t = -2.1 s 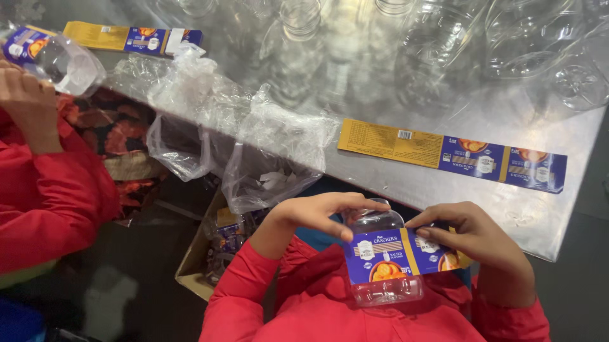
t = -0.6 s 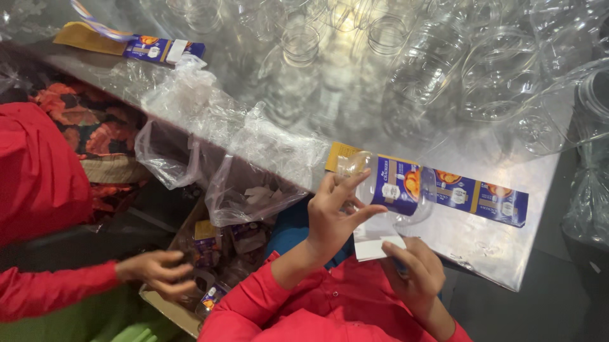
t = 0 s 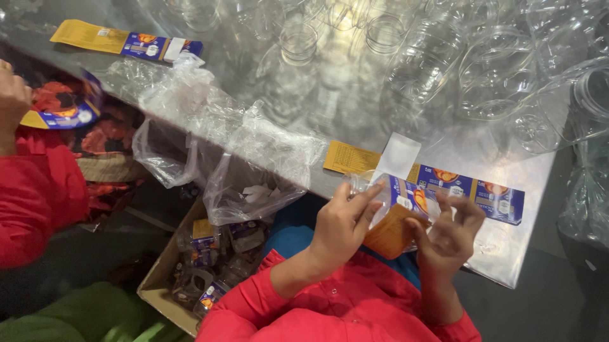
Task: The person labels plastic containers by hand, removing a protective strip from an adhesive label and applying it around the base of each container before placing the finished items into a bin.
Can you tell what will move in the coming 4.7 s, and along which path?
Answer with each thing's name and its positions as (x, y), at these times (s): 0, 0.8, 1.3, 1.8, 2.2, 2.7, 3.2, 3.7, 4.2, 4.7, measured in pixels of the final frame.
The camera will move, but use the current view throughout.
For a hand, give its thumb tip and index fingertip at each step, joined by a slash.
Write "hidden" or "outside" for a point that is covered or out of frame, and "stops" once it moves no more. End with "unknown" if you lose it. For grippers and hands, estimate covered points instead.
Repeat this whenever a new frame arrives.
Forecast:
clear plastic jar: (392, 214) (214, 215) (196, 272) stops
purple and yellow label: (398, 214) (234, 216) (202, 279) stops
purple and yellow label: (425, 182) (377, 241) (372, 238) (365, 232) (334, 243) (353, 247) (367, 246) (431, 247) (429, 242) (435, 257)
small white backing strip: hidden hidden hidden hidden hidden (325, 218) (336, 220) (357, 236) (343, 225) (349, 233)
left hand: (379, 205)/(383, 182) (222, 208)/(186, 177) (257, 229)/(245, 214) (360, 247)/(366, 235) (355, 242)/(358, 228) (337, 206)/(345, 212) (336, 202)/(342, 205) (365, 239)/(364, 230) (364, 247)/(361, 232) (366, 232)/(366, 228)
right hand: (408, 221)/(434, 210) (452, 213)/(453, 207) unknown

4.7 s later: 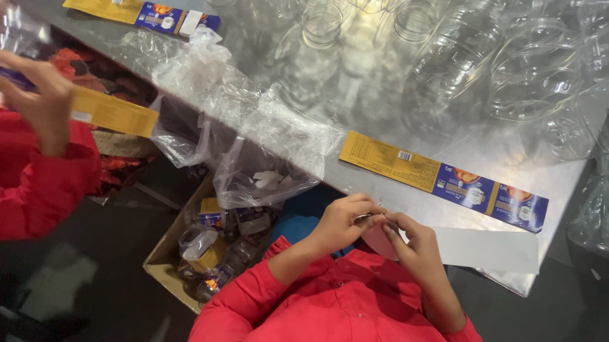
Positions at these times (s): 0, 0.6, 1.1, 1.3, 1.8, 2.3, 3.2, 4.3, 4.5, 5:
purple and yellow label: (447, 247) (393, 256) (406, 235) (439, 212) (450, 301) (433, 277) (420, 285) (394, 180) (409, 178) (418, 223)
clear plastic jar: (452, 68) (452, 68) (452, 68) (452, 68) (418, 107) (403, 174) (396, 281) (407, 167) (408, 170) (415, 212)
left hand: (379, 219)/(378, 215) (261, 168)/(250, 161) (400, 227)/(408, 202) (423, 168)/(435, 127) (413, 112)/(408, 66) (401, 167)/(400, 131) (378, 238)/(404, 239) (381, 185)/(358, 140) (388, 194)/(375, 156) (392, 211)/(398, 184)
right hand: (388, 230)/(386, 219) (409, 231)/(401, 219) (406, 231)/(402, 212) (452, 241)/(451, 226) (447, 294)/(443, 282) (467, 289)/(460, 270) (431, 272)/(424, 265) (379, 245)/(396, 228) (390, 241)/(411, 229) (412, 235)/(427, 236)

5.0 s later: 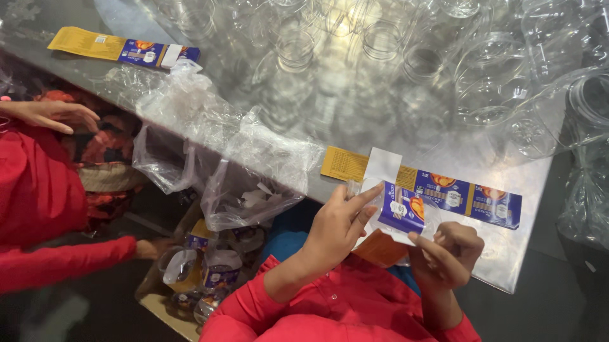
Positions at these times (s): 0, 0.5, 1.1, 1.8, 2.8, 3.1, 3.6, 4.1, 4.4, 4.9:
purple and yellow label: (396, 220) (420, 231) (267, 115) (277, 116) stops
clear plastic jar: (392, 211) (386, 217) (273, 90) stops
purple and yellow label: (421, 185) (421, 185) (441, 221) (378, 204) (475, 239) (453, 234) (425, 271) (423, 247) (421, 262) (425, 234)
small white backing strip: hidden hidden hidden hidden hidden hidden hidden (334, 232) (255, 196) hidden
left hand: (378, 214)/(381, 187) (407, 242)/(410, 215) (339, 130)/(333, 89) (380, 230)/(386, 220) (345, 207)/(349, 201) (353, 221)/(354, 214) (381, 232)/(381, 223) (323, 220)/(326, 223) (262, 193)/(264, 187) (413, 220)/(432, 188)
right hand: (401, 236)/(414, 235) (440, 219)/(444, 208) (519, 241)/(534, 238) (380, 247)/(383, 230) (531, 245)/(554, 233) (492, 228)/(531, 222) (389, 243)/(389, 231) (445, 240)/(438, 230) (431, 238)/(423, 230) (422, 241)/(425, 226)

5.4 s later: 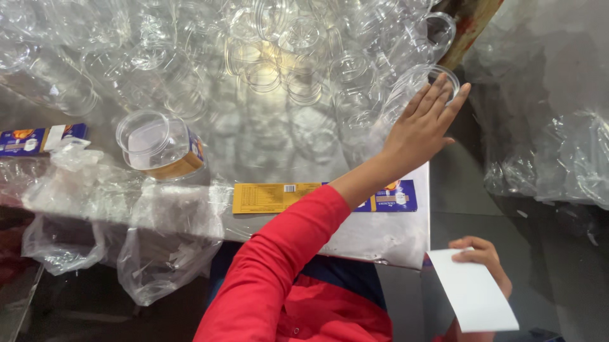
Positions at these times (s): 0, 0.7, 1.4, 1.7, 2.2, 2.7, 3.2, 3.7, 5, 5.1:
clear plastic jar: (162, 146) (162, 146) (162, 146) (162, 146) (162, 146) (162, 146) (162, 146) (162, 146) (155, 317) hidden
purple and yellow label: (471, 288) (481, 283) (387, 292) (350, 311) (354, 312) (320, 217) (327, 242) (335, 239) outside outside
clear plastic jar: hidden (354, 139) (352, 311) (343, 319) (346, 316) (333, 214) (319, 234) (327, 241) outside (150, 340)
clear plastic jar: (414, 103) (312, 102) stops
left hand: (449, 141)/(463, 89) (383, 158)/(386, 125) (334, 270)/(357, 253) (313, 311)/(346, 270) (315, 318)/(344, 266) (303, 239)/(284, 197) (320, 261)/(301, 219) (319, 254)/(308, 221) outside/(138, 333) (151, 321)/(137, 304)
right hand: (453, 265)/(455, 256) (464, 261)/(480, 248) (404, 280)/(401, 272) (363, 314)/(358, 300) (370, 312)/(363, 298) (354, 290)/(356, 267) (320, 315)/(334, 291) (342, 246)/(352, 229) (273, 212)/(268, 196) (275, 207)/(270, 197)

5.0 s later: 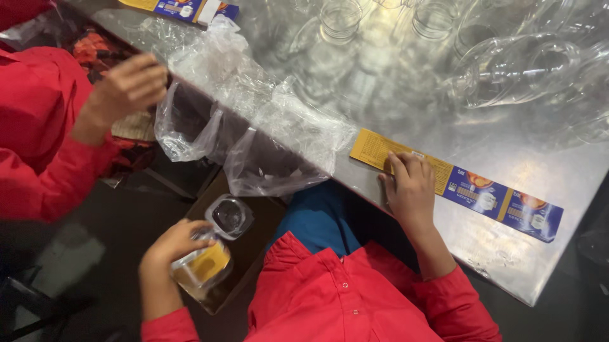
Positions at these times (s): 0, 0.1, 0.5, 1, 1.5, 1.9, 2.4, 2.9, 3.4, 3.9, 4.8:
purple and yellow label: (207, 263) (226, 239) hidden hidden hidden hidden hidden hidden hidden hidden hidden
clear plastic jar: (200, 261) (220, 233) hidden hidden hidden hidden hidden hidden hidden hidden hidden
purple and yellow label: (450, 182) (450, 182) (457, 187) (437, 218) (451, 221) (448, 222) (445, 220) (432, 222) (514, 250) (449, 280) (420, 258)
small white backing strip: hidden hidden hidden hidden hidden hidden hidden hidden hidden (423, 243) (286, 177)
left hand: (214, 241)/(211, 223) (226, 219)/(218, 199) (366, 185)/(367, 161) (402, 228)/(406, 220) (405, 231)/(407, 224) (411, 232)/(411, 226) (406, 230)/(405, 225) (419, 263)/(434, 241) (379, 217)/(385, 210) (413, 243)/(418, 230) (279, 166)/(274, 158)
right hand: (384, 174)/(390, 157) (389, 171)/(390, 159) (414, 189)/(413, 182) (407, 242)/(411, 231) (411, 242)/(413, 235) (415, 244)/(417, 235) (419, 245)/(420, 238) (475, 284)/(478, 277) unknown

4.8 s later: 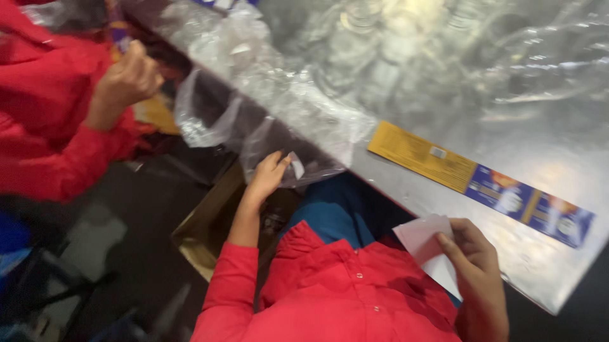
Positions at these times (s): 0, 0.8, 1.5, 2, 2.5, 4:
purple and yellow label: (430, 249) (410, 247) (464, 266) (460, 277) (432, 259) (420, 167)
clear plastic jar: (354, 34) (354, 34) (349, 37) (352, 67) (414, 266) (442, 156)
left hand: (290, 155)/(285, 147) (351, 199)/(351, 180) (370, 37)/(331, 7) (353, 65)/(341, 22) (397, 226)/(418, 220) (412, 177)/(390, 114)
right hand: (441, 238)/(438, 228) (416, 230)/(404, 220) (478, 280)/(471, 258) (431, 309)/(422, 299) (474, 259)/(471, 248) (406, 237)/(420, 222)

